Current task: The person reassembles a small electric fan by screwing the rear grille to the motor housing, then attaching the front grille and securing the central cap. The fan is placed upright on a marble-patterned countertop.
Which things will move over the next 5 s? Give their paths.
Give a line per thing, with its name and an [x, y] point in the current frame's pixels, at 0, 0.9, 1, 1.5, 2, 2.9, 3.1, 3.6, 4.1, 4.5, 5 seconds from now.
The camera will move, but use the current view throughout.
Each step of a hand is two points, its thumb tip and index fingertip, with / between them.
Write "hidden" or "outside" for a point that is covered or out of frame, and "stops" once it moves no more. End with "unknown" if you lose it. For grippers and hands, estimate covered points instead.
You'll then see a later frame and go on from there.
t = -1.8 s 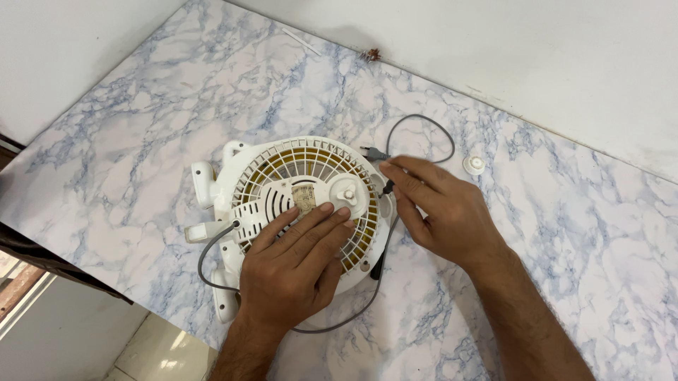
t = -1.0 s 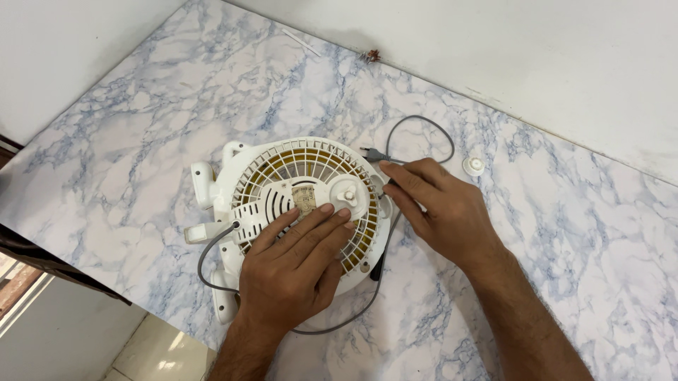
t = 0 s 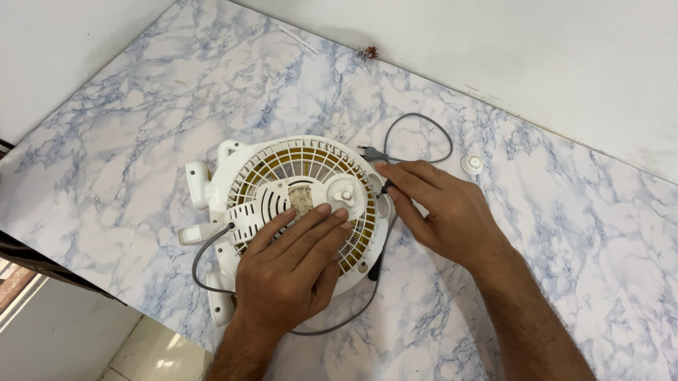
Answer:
black-handled screwdriver: [387, 186] [386, 191] [387, 189] [383, 190] [403, 184] [384, 192] [386, 193] [389, 191] [382, 191] [383, 193] [388, 193]
right hand: [390, 194]/[378, 166] [385, 203]/[375, 175] [385, 198]/[378, 170] [382, 200]/[372, 169] [390, 194]/[395, 173] [419, 187]/[421, 182] [421, 193]/[423, 186] [407, 192]/[406, 189] [402, 203]/[402, 188] [403, 197]/[412, 191] [412, 197]/[424, 195]

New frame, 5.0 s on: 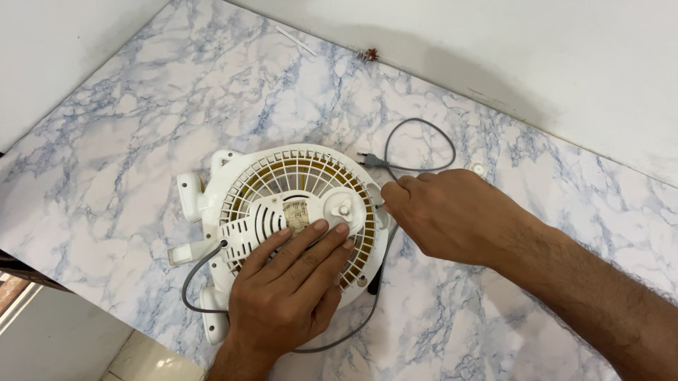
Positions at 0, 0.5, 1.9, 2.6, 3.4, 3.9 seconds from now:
black-handled screwdriver: [385, 204] [381, 206] [384, 200] [379, 198] [405, 198] [382, 194]
right hand: [409, 209]/[422, 207] [390, 209]/[400, 207] [397, 199]/[386, 190] [396, 195]/[368, 172] [402, 212]/[392, 189] [386, 203]/[370, 178]

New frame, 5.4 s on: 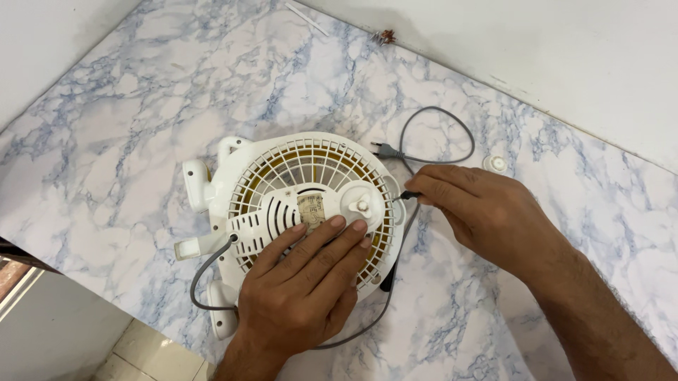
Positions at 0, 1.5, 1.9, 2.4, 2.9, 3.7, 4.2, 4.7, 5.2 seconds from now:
black-handled screwdriver: [412, 195] [403, 191] [412, 197] [448, 213] [474, 251] [425, 275] [422, 275] [416, 276] [404, 276]
left hand: [345, 268]/[364, 244] [345, 267]/[364, 245] [342, 267]/[363, 242] [344, 266]/[361, 237] [328, 282]/[321, 233] [363, 307]/[343, 257] [361, 306]/[349, 259] [356, 296]/[348, 261] [358, 295]/[350, 261]
right hand: [427, 203]/[416, 186] [417, 197]/[430, 183] [415, 213]/[432, 192] [464, 232]/[460, 197] [474, 264]/[478, 242] [425, 287]/[420, 261] [424, 285]/[417, 261] [419, 289]/[413, 262] [416, 293]/[402, 261]

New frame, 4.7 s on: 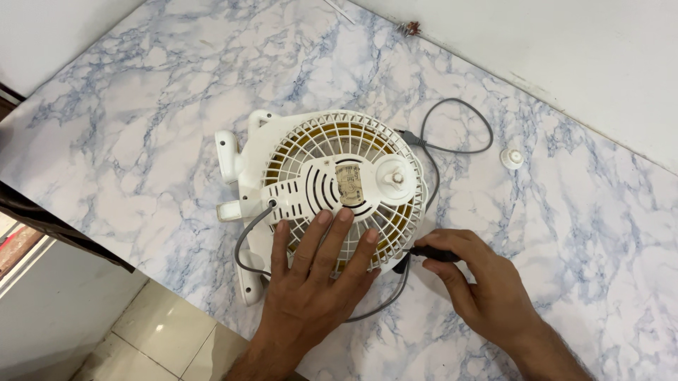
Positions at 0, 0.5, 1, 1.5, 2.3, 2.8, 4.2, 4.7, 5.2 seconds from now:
small white electric fan: [331, 194] [331, 193] [331, 196] [333, 192] [339, 191] [339, 195] [351, 187] [358, 181] [358, 180]
black-handled screwdriver: [432, 253] [422, 251] [429, 248] [434, 275] [404, 288] [400, 287] [388, 292] [382, 283] [387, 281]
left hand: [374, 271]/[372, 233] [375, 270]/[373, 234] [373, 271]/[371, 233] [383, 263]/[386, 223] [336, 272]/[364, 238] [303, 255]/[235, 192] [324, 254]/[271, 204] [333, 244]/[279, 198] [332, 246]/[280, 200]
right hand: [434, 266]/[431, 239] [433, 269]/[421, 236] [411, 255]/[423, 235] [439, 252]/[439, 250] [389, 294]/[406, 277] [384, 290]/[402, 275] [394, 307]/[380, 265] [406, 298]/[376, 270] [390, 299]/[380, 267]

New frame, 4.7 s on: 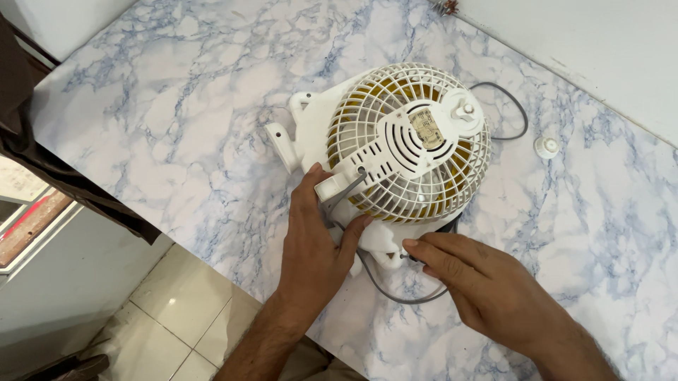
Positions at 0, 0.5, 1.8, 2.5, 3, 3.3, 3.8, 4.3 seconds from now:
black-handled screwdriver: [416, 257] [422, 256] [427, 258] [430, 254] [443, 255] [453, 264] [441, 268] [430, 272]
left hand: [366, 218]/[315, 169] [365, 220]/[316, 171] [370, 222]/[322, 174] [368, 222]/[317, 173] [389, 257]/[357, 199] [395, 258]/[352, 201] [396, 260]/[359, 203] [395, 260]/[360, 201]
right hand: [438, 274]/[412, 244] [423, 274]/[416, 241] [435, 278]/[425, 231] [426, 271]/[425, 236] [445, 269]/[437, 224] [457, 276]/[448, 235] [459, 290]/[414, 259] [431, 295]/[414, 258]

